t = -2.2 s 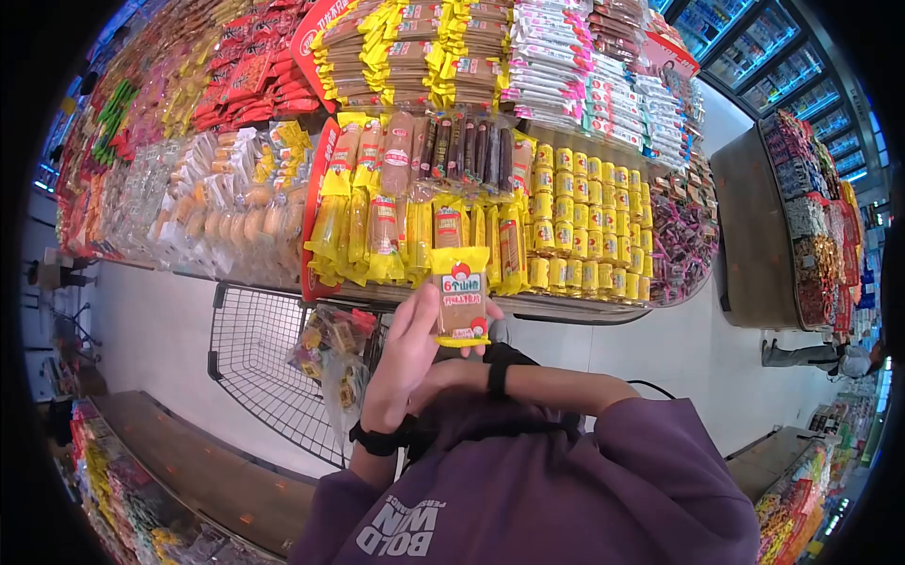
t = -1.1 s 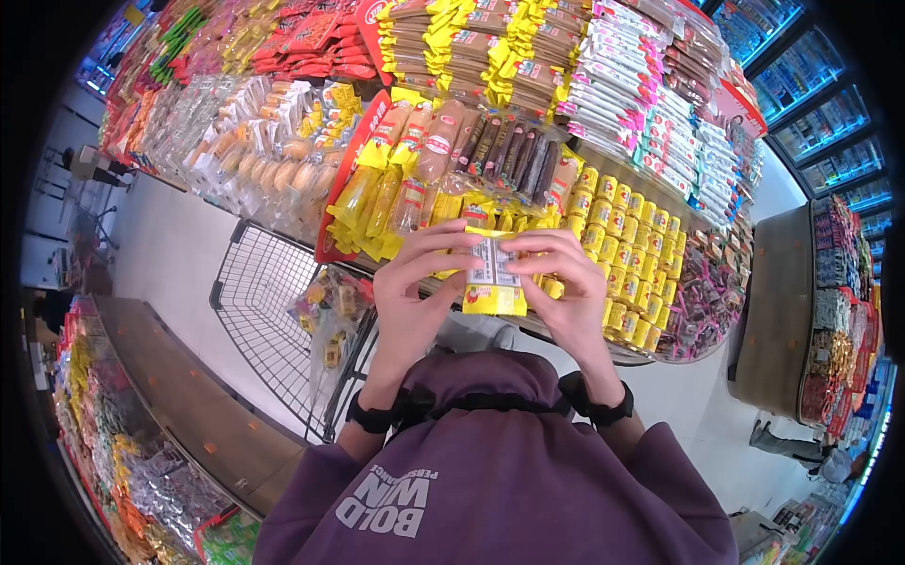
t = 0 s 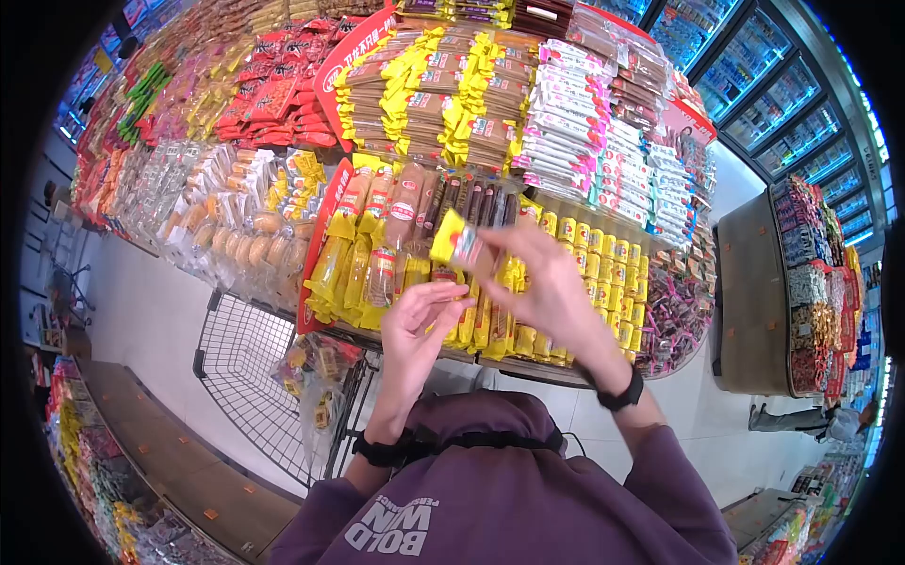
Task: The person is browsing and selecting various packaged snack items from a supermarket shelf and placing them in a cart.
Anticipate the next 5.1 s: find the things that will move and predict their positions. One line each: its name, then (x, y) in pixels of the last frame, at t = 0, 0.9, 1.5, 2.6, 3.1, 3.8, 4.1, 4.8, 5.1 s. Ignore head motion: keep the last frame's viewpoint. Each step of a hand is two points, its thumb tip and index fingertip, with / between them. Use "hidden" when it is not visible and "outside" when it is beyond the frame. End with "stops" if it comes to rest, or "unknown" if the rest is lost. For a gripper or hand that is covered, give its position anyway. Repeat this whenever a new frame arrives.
yellow hawthorn snack packet: (467, 247) (492, 119) hidden hidden hidden hidden hidden hidden hidden
left hand: (459, 302)/(453, 289) (432, 319)/(444, 313) (399, 407)/(393, 387) (315, 406)/(315, 401) (328, 405)/(326, 396) (335, 403)/(334, 396) (336, 409)/(336, 402) (327, 404)/(327, 400) (327, 408)/(324, 406)
right hand: (489, 274)/(486, 234) (486, 135)/(492, 123) (483, 394)/(472, 388) (360, 391)/(367, 390) (366, 388)/(371, 389) stops

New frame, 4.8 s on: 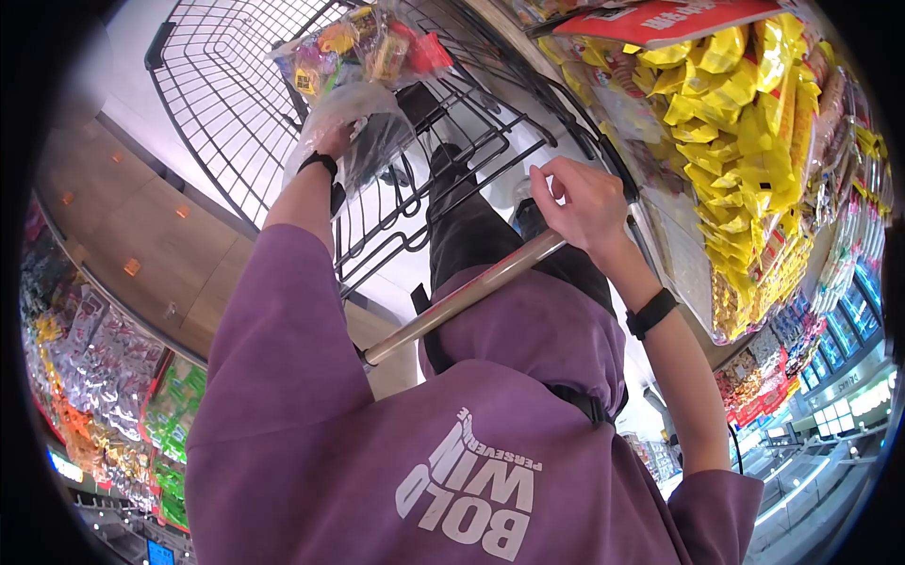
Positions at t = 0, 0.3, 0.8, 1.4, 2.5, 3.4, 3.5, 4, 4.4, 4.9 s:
white and pink snack bar: hidden hidden hidden hidden (546, 214) (790, 444) (799, 440) (819, 408) (815, 383) (828, 334)
left hand: (355, 122)/(354, 116) (348, 126)/(344, 121) (347, 132)/(347, 128) (337, 157)/(338, 145) (560, 246)/(560, 209) (777, 444)/(806, 435) (784, 438)/(816, 429) (815, 410)/(837, 402) (852, 362)/(862, 319) (879, 258)/(875, 206)
right hand: (535, 172)/(551, 184) (538, 169)/(553, 178) (542, 171)/(551, 172) (540, 168)/(544, 162) (554, 224)/(570, 198) (782, 451)/(802, 438) (791, 451)/(808, 436) (809, 407)/(820, 410) (809, 388)/(816, 382) (844, 337)/(839, 316)

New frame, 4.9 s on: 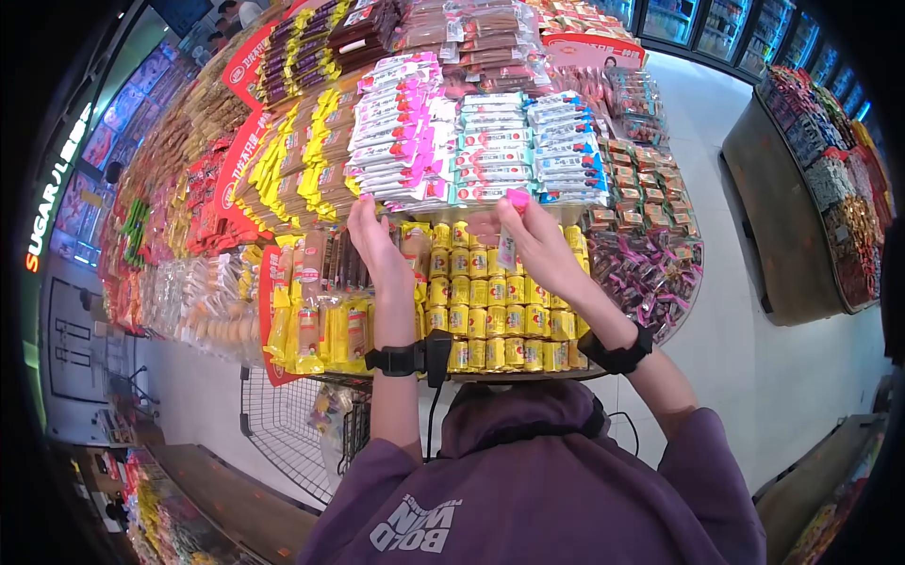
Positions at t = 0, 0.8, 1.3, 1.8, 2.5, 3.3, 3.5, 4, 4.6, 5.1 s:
white and pink snack bar: (509, 233) (444, 194) (446, 196) (438, 205) (412, 185) (405, 191) (404, 183) (402, 169) (400, 156) (404, 134)
left hand: (368, 200)/(359, 197) (395, 194)/(363, 195) (405, 192)/(366, 193) (407, 195)/(367, 193) (362, 161)/(347, 158) (362, 159)/(347, 153) (354, 155)/(336, 151) (346, 145)/(345, 139) (345, 128)/(358, 124) (339, 122)/(353, 128)
right hand: (499, 202)/(488, 213) (435, 187)/(437, 196) (433, 199)/(443, 194) (428, 209)/(440, 169) (400, 194)/(410, 181) (392, 199)/(405, 188) (392, 189)/(403, 178) (387, 174)/(397, 161) (385, 162)/(389, 146) (391, 137)/(389, 131)

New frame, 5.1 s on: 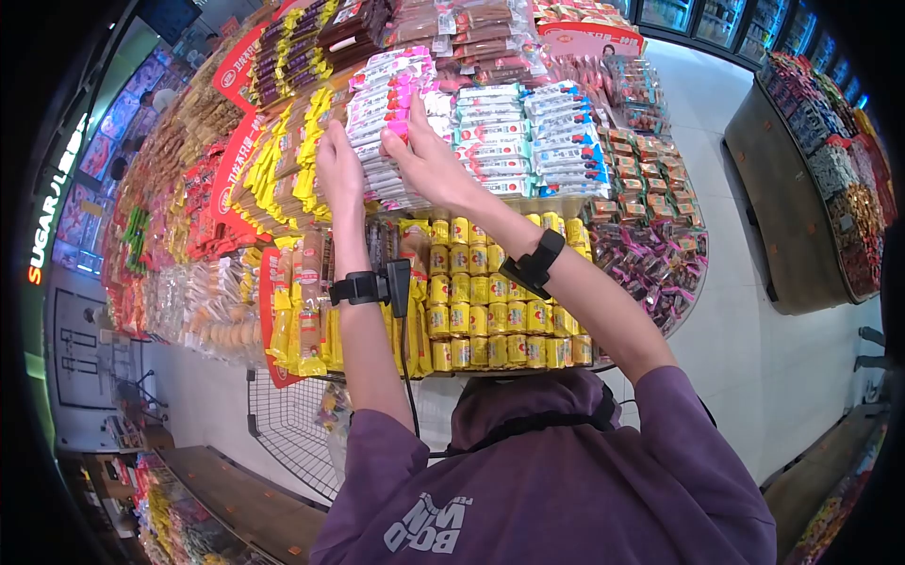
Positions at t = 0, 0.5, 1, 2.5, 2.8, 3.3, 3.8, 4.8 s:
white and pink snack bar: (396, 131) (424, 124) (455, 158) (382, 131) hidden hidden hidden hidden
left hand: (330, 122)/(346, 127) (315, 130)/(318, 126) (443, 181)/(437, 164) (356, 123)/(350, 119) (324, 107)/(314, 105) (353, 73)/(355, 82) (359, 83)/(367, 79) (358, 86)/(351, 78)
right hand: (383, 136)/(381, 129) (410, 123)/(402, 132) (467, 131)/(451, 132) (374, 151)/(376, 118) (405, 73)/(411, 55) (402, 68)/(399, 58) (390, 75)/(393, 67) (386, 75)/(387, 64)

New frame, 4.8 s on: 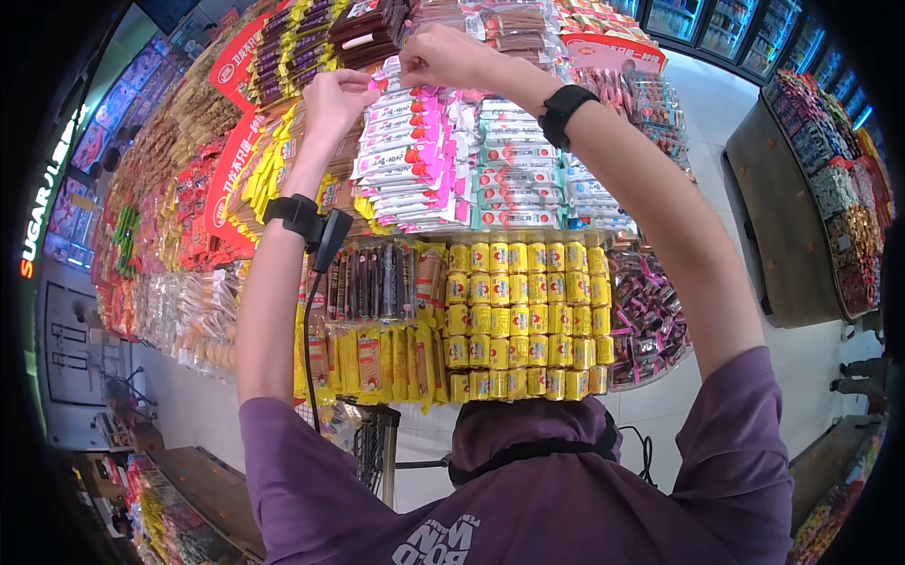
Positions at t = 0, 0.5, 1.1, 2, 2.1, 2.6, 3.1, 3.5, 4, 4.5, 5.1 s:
left hand: (376, 92)/(367, 82) (377, 76)/(372, 77) (370, 77)/(372, 75) (376, 57)/(377, 62) (380, 48)/(380, 59) (373, 43)/(381, 63) (385, 36)/(378, 60) (381, 34)/(377, 61) (379, 41)/(382, 65) (384, 43)/(390, 67) (351, 117)/(354, 121)
right hand: (409, 81)/(410, 69) (414, 70)/(426, 56) (416, 76)/(421, 62) (422, 39)/(430, 42) (424, 37)/(433, 49) (438, 40)/(441, 59) (455, 42)/(454, 57) (449, 48)/(449, 71) (445, 50)/(450, 62) (436, 50)/(454, 58) (454, 83)/(424, 107)

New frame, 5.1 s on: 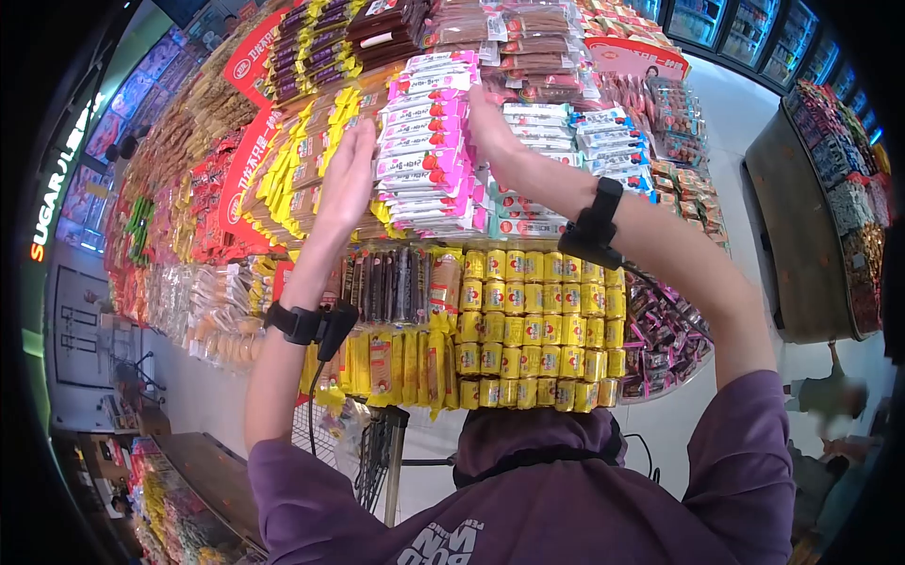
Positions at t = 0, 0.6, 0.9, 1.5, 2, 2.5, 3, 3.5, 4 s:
left hand: (368, 120)/(371, 123) (382, 127)/(393, 128) (363, 161)/(370, 153) (374, 184)/(382, 173) (387, 160)/(374, 159) (381, 159)/(381, 161) (374, 163)/(359, 162) (362, 238)/(341, 218) (365, 222)/(354, 184)
right hand: (475, 87)/(444, 109) (475, 86)/(450, 112) (488, 95)/(461, 110) (483, 108)/(438, 120) (473, 118)/(456, 121) (472, 120)/(463, 119) (480, 114)/(473, 113) (531, 192)/(536, 145) (558, 218)/(553, 173)

